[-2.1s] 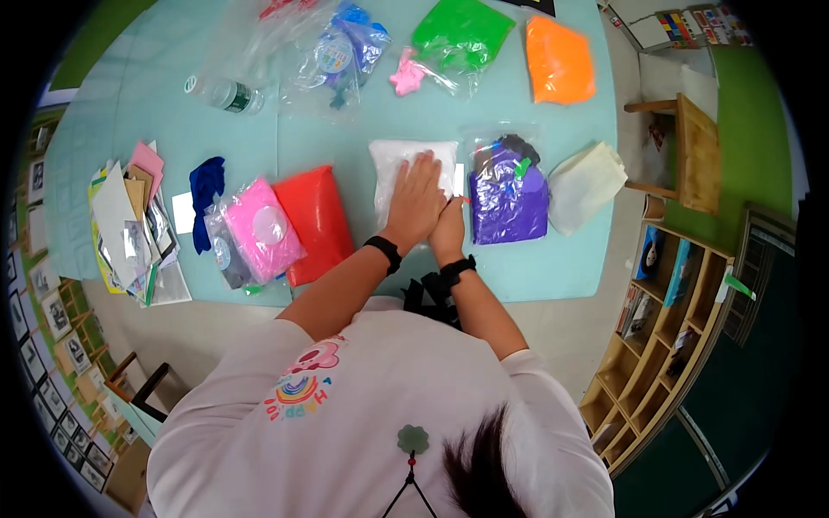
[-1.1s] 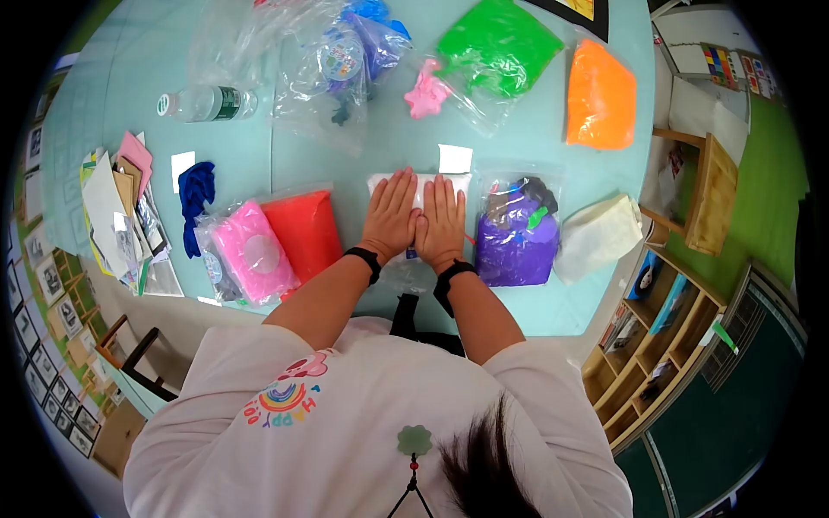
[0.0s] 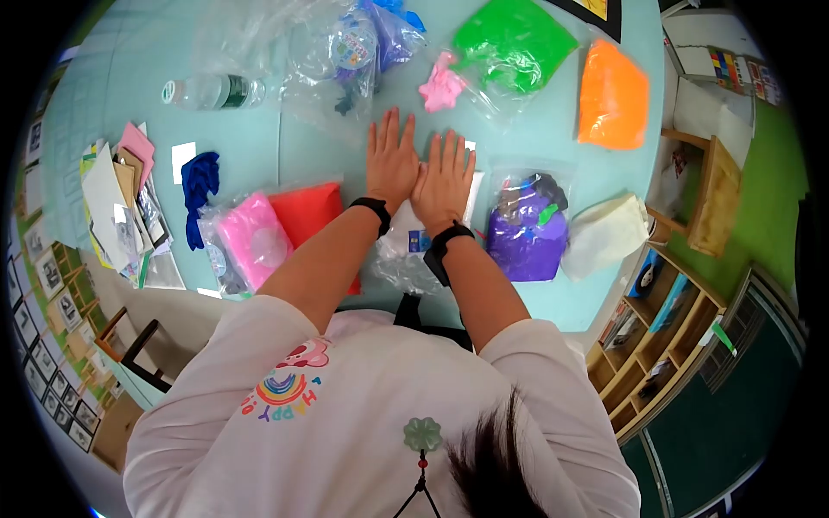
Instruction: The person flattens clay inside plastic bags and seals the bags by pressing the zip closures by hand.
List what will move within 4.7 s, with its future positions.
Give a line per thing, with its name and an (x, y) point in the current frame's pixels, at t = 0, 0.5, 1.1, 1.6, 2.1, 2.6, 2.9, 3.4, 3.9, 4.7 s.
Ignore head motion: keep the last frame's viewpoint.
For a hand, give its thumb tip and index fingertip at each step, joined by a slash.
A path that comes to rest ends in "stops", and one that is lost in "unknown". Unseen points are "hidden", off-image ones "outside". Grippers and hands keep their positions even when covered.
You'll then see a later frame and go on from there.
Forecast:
left hand: (412, 143)/(411, 111) (447, 158)/(449, 127) (443, 169)/(443, 141) (433, 204)/(432, 177) (415, 198)/(418, 167) (412, 198)/(414, 164) (418, 198)/(418, 166) (425, 213)/(421, 179) (411, 253)/(406, 222) (403, 227)/(385, 196)
right hand: (423, 165)/(438, 136) (450, 162)/(464, 135) (444, 171)/(460, 142) (436, 203)/(459, 175) (416, 210)/(432, 179) (415, 210)/(423, 178) (439, 196)/(458, 168) (438, 198)/(456, 167) (412, 227)/(418, 196) (429, 215)/(444, 185)

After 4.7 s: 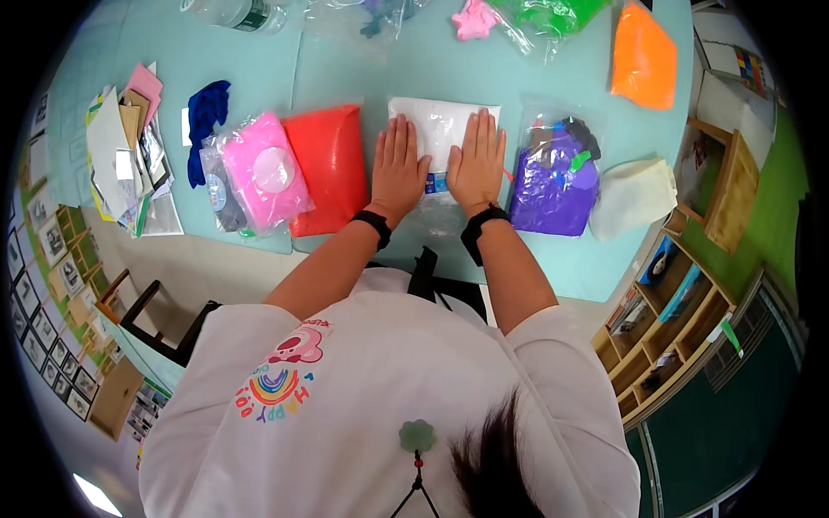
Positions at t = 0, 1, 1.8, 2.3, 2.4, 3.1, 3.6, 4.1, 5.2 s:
clear zip bag of white clay: (440, 163) (438, 163) (434, 244) (397, 250) (398, 247) (423, 192) (426, 194) (424, 191) (424, 204)
left hand: (427, 157)/(408, 121) (422, 181)/(411, 147) (370, 217)/(391, 203) (307, 225)/(335, 197) (323, 228)/(365, 213) (420, 196)/(416, 162) (424, 199)/(421, 165) (421, 232)/(416, 200) (413, 227)/(377, 183)
right hand: (455, 147)/(474, 114) (429, 163)/(436, 128) (512, 258)/(503, 248) (460, 238)/(459, 211) (473, 225)/(464, 210) (429, 204)/(450, 178) (434, 205)/(455, 177) unknown

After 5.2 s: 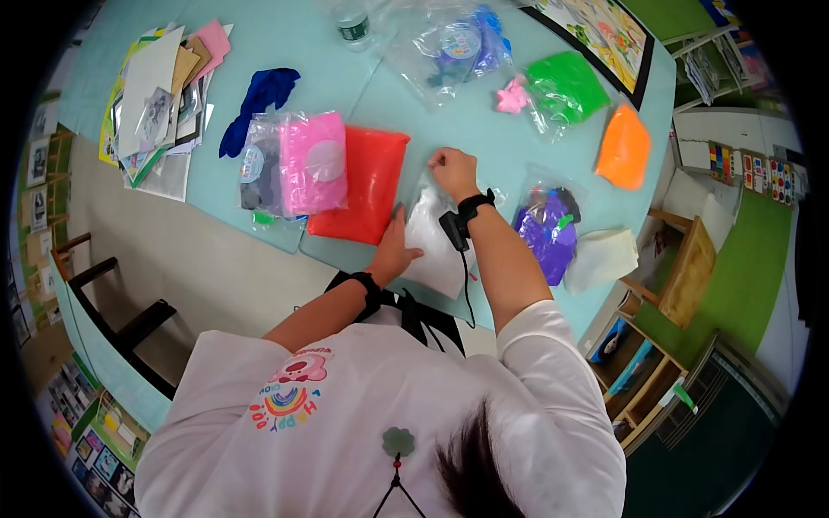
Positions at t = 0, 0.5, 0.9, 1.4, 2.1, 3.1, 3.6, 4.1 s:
clear zip bag of white clay: (438, 233) (447, 226) (448, 226) (454, 229) (453, 230) (447, 275) (446, 285) (444, 289)
left hand: (422, 252)/(401, 206) (438, 214)/(435, 183) (436, 217)/(438, 188) (455, 200)/(448, 167) (428, 156)/(427, 161) (433, 231)/(435, 225) (431, 244)/(431, 240) (431, 254)/(432, 249)
right hand: (432, 164)/(434, 165) (442, 227)/(464, 206) (451, 223)/(473, 202) (472, 204)/(497, 186) (514, 200)/(507, 204) (450, 252)/(456, 241) (445, 259)/(446, 255) (442, 265)/(443, 259)

